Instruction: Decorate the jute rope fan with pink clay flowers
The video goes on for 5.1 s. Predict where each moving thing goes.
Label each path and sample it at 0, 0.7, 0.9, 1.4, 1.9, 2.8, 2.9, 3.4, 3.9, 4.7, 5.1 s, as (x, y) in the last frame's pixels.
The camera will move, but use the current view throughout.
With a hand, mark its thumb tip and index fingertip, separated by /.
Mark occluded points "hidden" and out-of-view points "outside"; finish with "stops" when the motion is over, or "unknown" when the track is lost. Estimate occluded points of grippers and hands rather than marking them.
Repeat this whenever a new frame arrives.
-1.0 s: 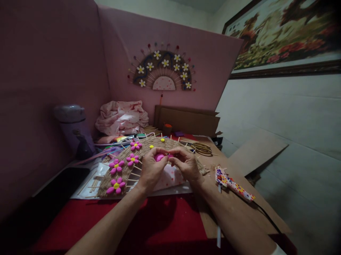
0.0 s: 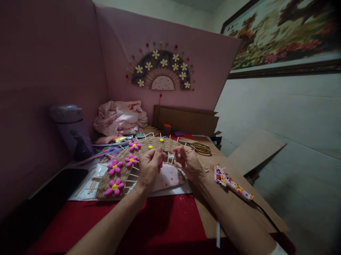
small pink clay petal: (176, 152) (178, 149) (179, 148) (175, 151) (173, 153) (169, 158) stops
right hand: (181, 146)/(175, 151) (179, 146)/(176, 149) (178, 147)/(176, 145) (172, 153)/(172, 149) (169, 160)/(165, 156) (169, 160)/(167, 158) stops

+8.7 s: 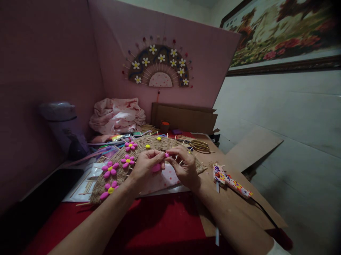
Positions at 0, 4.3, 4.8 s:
small pink clay petal: (167, 154) (150, 151) (150, 151)
left hand: (168, 152)/(164, 161) (132, 138)/(135, 136) unknown
right hand: (168, 158)/(167, 155) (154, 157)/(147, 149) (150, 157)/(145, 151)

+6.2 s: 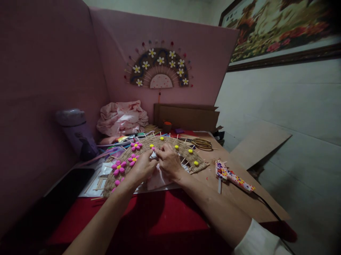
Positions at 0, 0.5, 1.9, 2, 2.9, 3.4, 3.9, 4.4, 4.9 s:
left hand: (155, 163)/(161, 156) (156, 162)/(161, 153) (157, 165)/(158, 165) (157, 165)/(158, 165) (157, 165)/(159, 165) (156, 165)/(159, 165) (156, 165)/(157, 168) (157, 165)/(159, 166) (149, 151)/(149, 147)
right hand: (158, 155)/(153, 148) (158, 155)/(153, 149) (158, 156)/(152, 148) (157, 157)/(151, 149) (156, 156)/(151, 148) (155, 156)/(150, 148) (154, 159)/(149, 151) (155, 157)/(151, 150) (152, 165)/(147, 155)

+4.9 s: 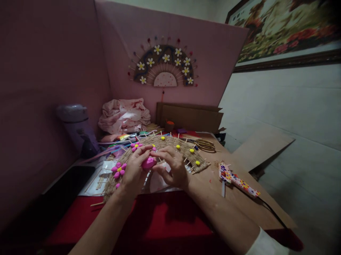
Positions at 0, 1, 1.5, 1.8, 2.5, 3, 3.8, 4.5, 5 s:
large pink clay lump: (149, 163) (149, 155) (150, 155) (148, 156) (149, 170) (149, 169) (144, 163) (144, 160) (148, 162)
small pink clay petal: hidden hidden hidden (156, 156) (157, 154) (158, 153) (162, 151) stops
left hand: (153, 151)/(152, 146) (156, 150)/(155, 150) (157, 153)/(154, 151) (157, 154)/(152, 152) (158, 151)/(155, 162) (158, 152)/(155, 161) (149, 153)/(149, 152) (152, 149)/(152, 150) (154, 152)/(156, 150)
right hand: (155, 166)/(151, 155) (158, 156)/(155, 154) (157, 157)/(154, 156) (154, 160)/(154, 158) (157, 155)/(156, 150) (156, 155)/(155, 151) (161, 148)/(161, 147) (165, 144)/(162, 149) (163, 147)/(160, 148)

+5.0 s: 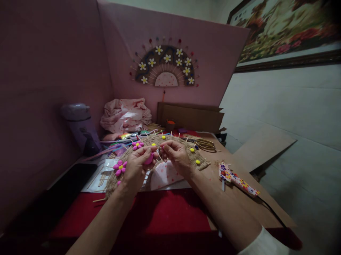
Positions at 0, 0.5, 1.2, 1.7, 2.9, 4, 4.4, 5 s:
large pink clay lump: (149, 159) (147, 163) stops
small pink clay petal: (163, 148) (159, 151) stops
left hand: (154, 150)/(156, 149) (154, 147)/(156, 152) (158, 150)/(153, 161) (159, 152)/(154, 162) (159, 150)/(154, 160) (157, 149)/(155, 157) stops
right hand: (163, 146)/(161, 147) (159, 150)/(159, 148) (157, 154)/(157, 151) (159, 151)/(158, 152) (157, 154)/(158, 152) (157, 153)/(158, 152) (156, 154)/(157, 151) (159, 150)/(158, 150)

